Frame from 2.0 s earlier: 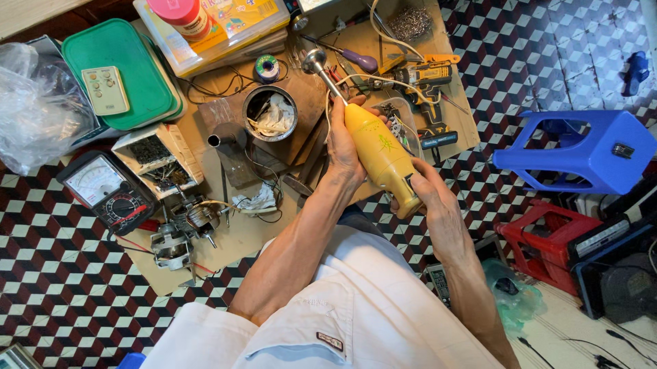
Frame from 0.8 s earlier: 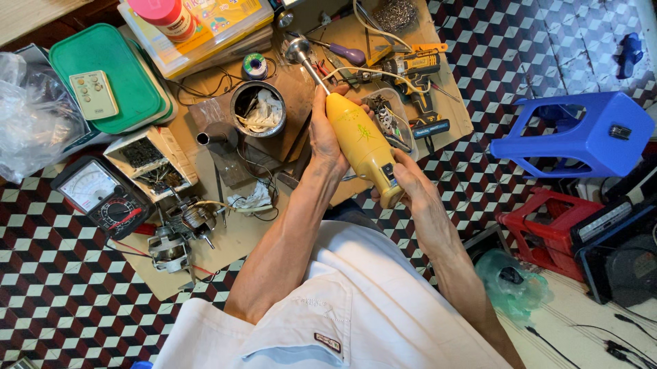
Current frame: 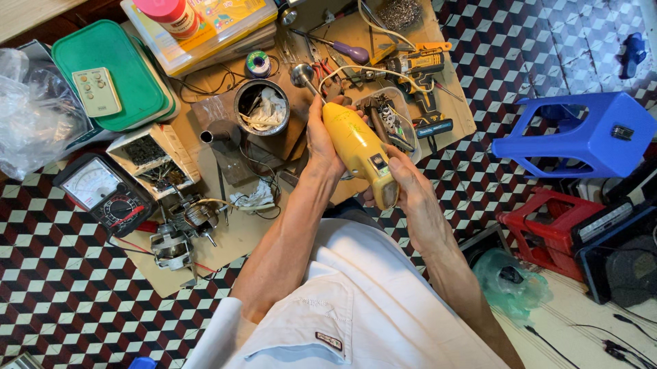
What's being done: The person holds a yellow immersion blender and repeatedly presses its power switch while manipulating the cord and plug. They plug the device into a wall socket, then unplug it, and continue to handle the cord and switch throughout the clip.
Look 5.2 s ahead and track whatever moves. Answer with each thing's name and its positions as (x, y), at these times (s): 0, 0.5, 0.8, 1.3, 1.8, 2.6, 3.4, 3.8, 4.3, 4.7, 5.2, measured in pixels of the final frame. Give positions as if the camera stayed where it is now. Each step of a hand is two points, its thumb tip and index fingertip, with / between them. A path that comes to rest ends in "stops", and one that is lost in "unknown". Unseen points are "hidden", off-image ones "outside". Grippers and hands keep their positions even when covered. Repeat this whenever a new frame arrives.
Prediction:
yellow immersion blender: (354, 141) (354, 140) (354, 140) (360, 142) (359, 144) (446, 146) (448, 146) (446, 150) (443, 151) (439, 150) (428, 146)
left hand: (315, 96)/(342, 97) (313, 92)/(341, 94) (314, 91)/(343, 93) (323, 96)/(348, 97) (323, 99)/(349, 98) (406, 108)/(420, 111) (425, 110)/(433, 110) (427, 113)/(432, 112) (425, 115)/(428, 112) (423, 115)/(424, 108) (415, 112)/(417, 107)
right hand: (398, 160)/(379, 148) (393, 167)/(380, 150) (392, 171)/(380, 151) (397, 172)/(385, 154) (401, 174)/(386, 159) (508, 154)/(467, 161) (492, 157)/(455, 165) (485, 157)/(449, 166) (479, 158)/(448, 169) (473, 156)/(443, 170) (460, 149)/(434, 169)

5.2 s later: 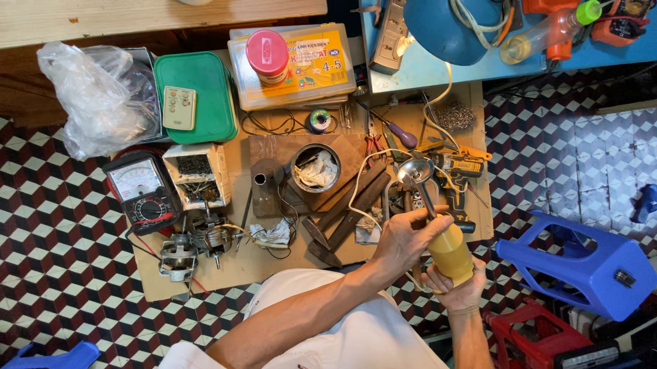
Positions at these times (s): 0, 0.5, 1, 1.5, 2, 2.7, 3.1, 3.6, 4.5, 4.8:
yellow immersion blender: (446, 246) (442, 245) (438, 241) (432, 235) (430, 229) (413, 225) (411, 223) (408, 219) (407, 229) (407, 229)
left hand: (447, 222)/(447, 213) (446, 220)/(445, 209) (443, 219)/(439, 205) (421, 203)/(424, 197) (404, 186)/(412, 186) (387, 174)/(404, 180) (382, 171)/(401, 177) (382, 168)/(403, 170) (382, 179)/(400, 184) (381, 180)/(400, 184)
right hand: (471, 252)/(444, 265) (464, 249)/(440, 265) (459, 245)/(433, 256) (469, 248)/(434, 247) (475, 251)/(449, 240) (451, 257)/(442, 238) (446, 253)/(440, 235) (439, 268)/(437, 237) (438, 280)/(437, 248) (444, 279)/(436, 249)

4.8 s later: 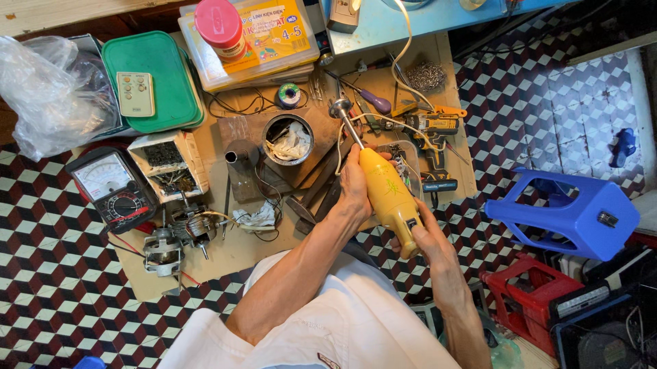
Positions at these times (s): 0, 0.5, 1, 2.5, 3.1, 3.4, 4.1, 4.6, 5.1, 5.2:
yellow immersion blender: (385, 188) (435, 195) (438, 195) (413, 193) (416, 189) (436, 185) (382, 160) (357, 125) (356, 115) (356, 113)
left hand: (355, 144)/(376, 146) (407, 158)/(420, 160) (416, 159)/(426, 159) (362, 124)/(376, 127) (368, 126)/(389, 130) (385, 129)/(405, 133) (324, 128)/(347, 124) (290, 90)/(310, 83) (293, 68)/(314, 67) (292, 65)/(313, 64)
right hand: (422, 227)/(415, 203) (493, 207)/(477, 207) (477, 202)/(464, 197) (470, 208)/(459, 213) (437, 234)/(452, 209) (464, 230)/(488, 196) (497, 138)/(457, 146) (431, 139)/(404, 140) (413, 128)/(396, 131) (411, 127)/(394, 130)

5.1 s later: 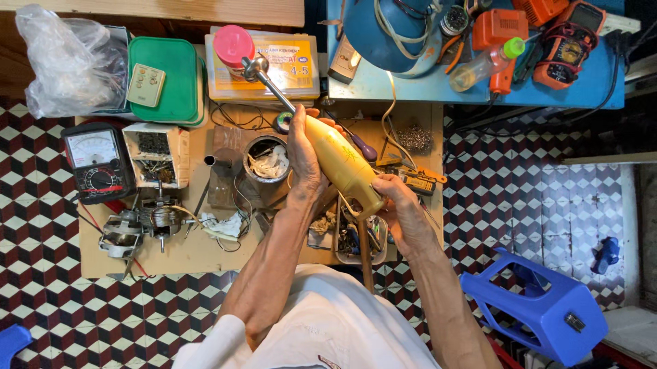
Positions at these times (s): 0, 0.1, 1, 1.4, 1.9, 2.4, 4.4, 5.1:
yellow immersion blender: (338, 159) (338, 157) (337, 134) (336, 130) (344, 110) (346, 106) (276, 109) (405, 218)
cream power plug with cord: (355, 58) (355, 58) (369, 51) (364, 53) (362, 50) (356, 52) hidden (605, 295)
left hand: (295, 108)/(314, 112) (295, 105)/(314, 109) (309, 73)/(325, 81) (312, 71)/(328, 74) (324, 43)/(338, 48) (332, 43)/(341, 44) (220, 67)/(247, 62) (371, 179)/(392, 182)
right hand: (380, 182)/(370, 181) (378, 180)/(368, 180) (363, 56)/(368, 52) (362, 51)/(368, 44) (359, 51)/(363, 45) (355, 54)/(356, 45) unknown

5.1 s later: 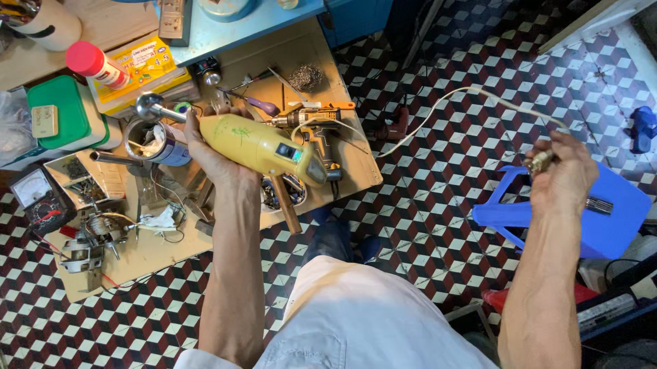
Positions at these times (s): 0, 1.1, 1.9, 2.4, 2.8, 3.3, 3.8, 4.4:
yellow immersion blender: (249, 144) (416, 24) (421, 7) (425, 13) (420, 17) (418, 23) (413, 23) (413, 25)
cream power plug with cord: (540, 161) outside outside outside hidden hidden hidden hidden
left hand: (184, 114)/(206, 110) outside outside outside outside outside outside outside
right hand: (564, 144)/(564, 133) outside outside outside outside outside outside outside

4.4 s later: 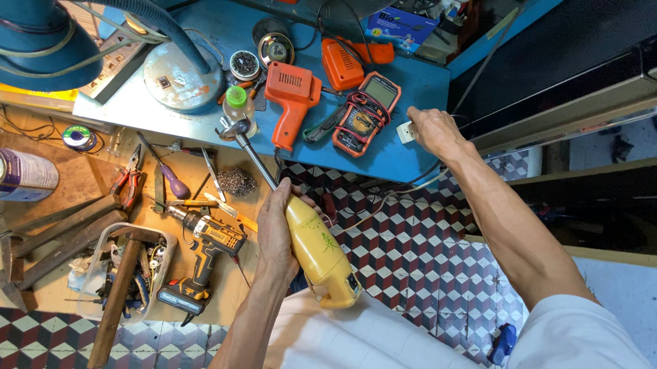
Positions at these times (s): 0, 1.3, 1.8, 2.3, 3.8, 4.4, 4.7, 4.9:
yellow immersion blender: (316, 245) (168, 255) (171, 256) (174, 266) (161, 267) (160, 271) (156, 279) (162, 278)
white power strip: (411, 131) (351, 154) (351, 154) (351, 154) (351, 154) (351, 154) hidden hidden
left hand: (286, 181)/(299, 191) (99, 224)/(127, 221) (122, 218)/(145, 218) (124, 232)/(145, 229) (106, 243)/(133, 239) (130, 241)/(150, 239) (127, 245)/(149, 242) (132, 246)/(152, 245)
right hand: (414, 126)/(414, 118) (226, 257)/(209, 246) (193, 264)/(192, 251) (198, 274)/(198, 258) (181, 288)/(194, 255) (150, 310)/(156, 270) (142, 322)/(145, 280) (153, 318)/(157, 277)

